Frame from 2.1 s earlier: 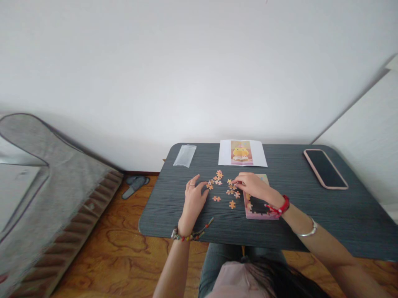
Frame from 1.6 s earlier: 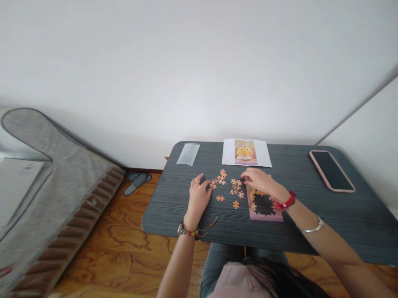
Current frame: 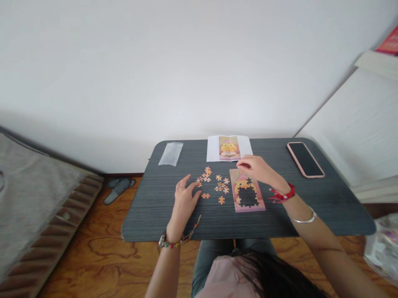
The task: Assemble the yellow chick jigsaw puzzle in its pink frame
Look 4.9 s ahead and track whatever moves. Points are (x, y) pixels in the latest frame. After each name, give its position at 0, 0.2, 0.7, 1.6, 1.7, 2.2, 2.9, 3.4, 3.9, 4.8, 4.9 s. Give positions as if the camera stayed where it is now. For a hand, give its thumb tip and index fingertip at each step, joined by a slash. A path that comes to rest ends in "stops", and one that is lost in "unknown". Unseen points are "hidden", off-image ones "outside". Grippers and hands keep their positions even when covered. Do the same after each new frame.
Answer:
pale pink jigsaw piece: (238, 166) (230, 169) (228, 173) (225, 181) stops
orange-yellow jigsaw piece: (208, 172) (208, 172) (208, 172) (208, 172) (208, 172) (208, 172) (208, 172) (208, 172) (210, 176) (250, 175) (251, 178)
left hand: (197, 191)/(199, 185) (194, 191)/(196, 185) (196, 186)/(197, 182) (202, 198)/(203, 192) (201, 198)/(203, 192) (203, 198)/(205, 194) (198, 186)/(201, 179) (196, 188)/(199, 183) (201, 185)/(204, 178) (210, 185)/(212, 177) (215, 185)/(217, 177)
right hand: (240, 166)/(238, 171) (233, 170)/(231, 175) (221, 174)/(216, 174) (226, 202)/(222, 199) (225, 203)/(223, 203) (223, 202)/(222, 203) (227, 182)/(226, 182) (221, 182)/(218, 180) (216, 177)/(210, 176) (251, 177)/(251, 179) (252, 180)/(252, 182)

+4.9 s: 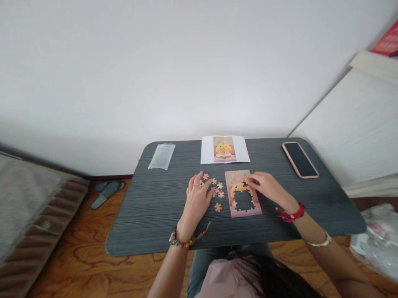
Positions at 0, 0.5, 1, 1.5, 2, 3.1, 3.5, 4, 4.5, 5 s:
orange-yellow jigsaw piece: (248, 180) (247, 181) (246, 181) (245, 181) (246, 183) (246, 182) (247, 180) (230, 184) (221, 178) (221, 178)
left hand: (211, 189)/(212, 180) (218, 194)/(220, 186) (228, 193)/(231, 188) stops
right hand: (249, 183)/(248, 184) (248, 184)/(246, 184) (248, 181)/(246, 184) (247, 180)/(246, 183) (248, 182)/(248, 186) (247, 183)/(246, 184) (251, 179)/(247, 179) (231, 186)/(228, 187) (222, 175)/(221, 177) (214, 177)/(206, 175)

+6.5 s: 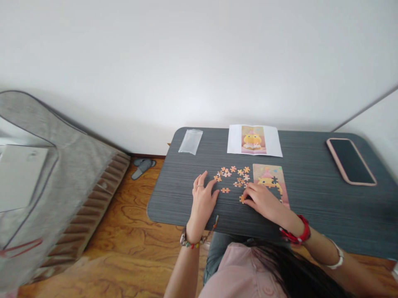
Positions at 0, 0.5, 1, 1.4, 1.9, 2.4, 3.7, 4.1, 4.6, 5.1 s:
yellow jigsaw piece: (241, 172) (241, 172) (241, 172) (241, 172) (241, 172) (241, 172) (241, 172) (239, 171) (240, 171) (261, 183)
left hand: (215, 190)/(217, 182) (216, 181)/(216, 176) (214, 184)/(215, 178) (214, 184)/(216, 182) (214, 185)/(215, 185) (213, 184)/(216, 183) (217, 177)/(220, 171) (218, 177)/(221, 171) (222, 178)/(223, 173) (255, 186)/(257, 181)
right hand: (245, 201)/(245, 201) (252, 186)/(248, 185) (249, 185)/(248, 183) (249, 188)/(249, 189) (251, 186)/(249, 184) (248, 189)/(248, 189) (246, 177)/(245, 177) (241, 175)/(241, 173) (241, 172)/(239, 172) (262, 183)/(262, 184)

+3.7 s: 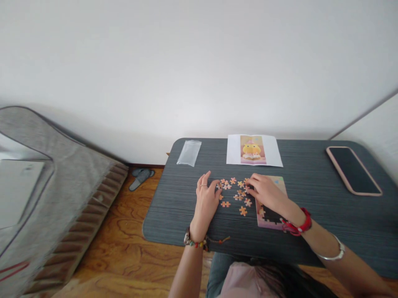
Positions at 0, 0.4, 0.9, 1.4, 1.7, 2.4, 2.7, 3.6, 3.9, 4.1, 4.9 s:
yellow jigsaw piece: (241, 184) (240, 183) (241, 184) (261, 196) (274, 197) (278, 190) (278, 190) (281, 191) (279, 191) (279, 188) (275, 188)
left hand: (217, 189)/(220, 183) (219, 190)/(221, 183) (222, 190)/(224, 185) (256, 199)/(258, 194) (265, 203)/(267, 197) (264, 196)/(267, 186) (264, 198)/(265, 190) (271, 192)/(272, 194) (272, 188)/(273, 190) (267, 187)/(268, 185) (270, 204)/(270, 198)
right hand: (247, 189)/(246, 188) (242, 186)/(242, 184) (241, 184)/(239, 184) (264, 197)/(264, 197) (277, 202)/(273, 203) (283, 190)/(282, 193) (281, 190)/(280, 193) (286, 196)/(280, 192) (282, 193)/(280, 196) (281, 188)/(280, 191) (276, 187)/(276, 191)

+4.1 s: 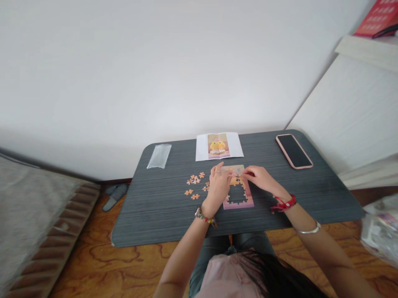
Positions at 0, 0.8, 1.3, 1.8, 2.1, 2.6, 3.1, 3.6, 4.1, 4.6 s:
left hand: (230, 176)/(233, 174) (235, 191)/(235, 186) (236, 190)/(238, 183) (237, 189)/(238, 183) (236, 189)/(237, 179) (235, 188)/(236, 178) (221, 184)/(222, 171) (221, 184)/(222, 171) (195, 189)/(196, 179) (189, 202)/(190, 194)
right hand: (242, 175)/(242, 178) (241, 176)/(241, 179) (240, 176)/(241, 179) (240, 178)/(241, 180) (241, 179)/(240, 181) (242, 188)/(237, 179) (246, 182)/(238, 168) (245, 181)/(238, 167) (226, 193)/(222, 191) (215, 203)/(213, 200)

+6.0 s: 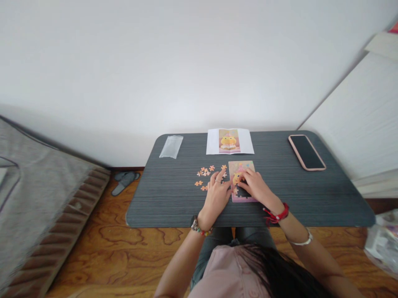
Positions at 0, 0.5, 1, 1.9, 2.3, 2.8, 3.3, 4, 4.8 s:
left hand: (231, 189)/(234, 183) (234, 189)/(237, 182) (234, 189)/(238, 181) (235, 185)/(236, 181) (233, 184)/(235, 181) (234, 182)/(239, 177) (234, 183)/(239, 177) (234, 183)/(238, 175) (241, 189)/(245, 179)
right hand: (238, 183)/(239, 181) (238, 184)/(239, 182) (242, 185)/(238, 183) (239, 184)/(240, 184) (239, 184)/(238, 184) (239, 184)/(238, 184) (241, 179)/(239, 181) (254, 183)/(251, 183) (252, 184)/(250, 183)

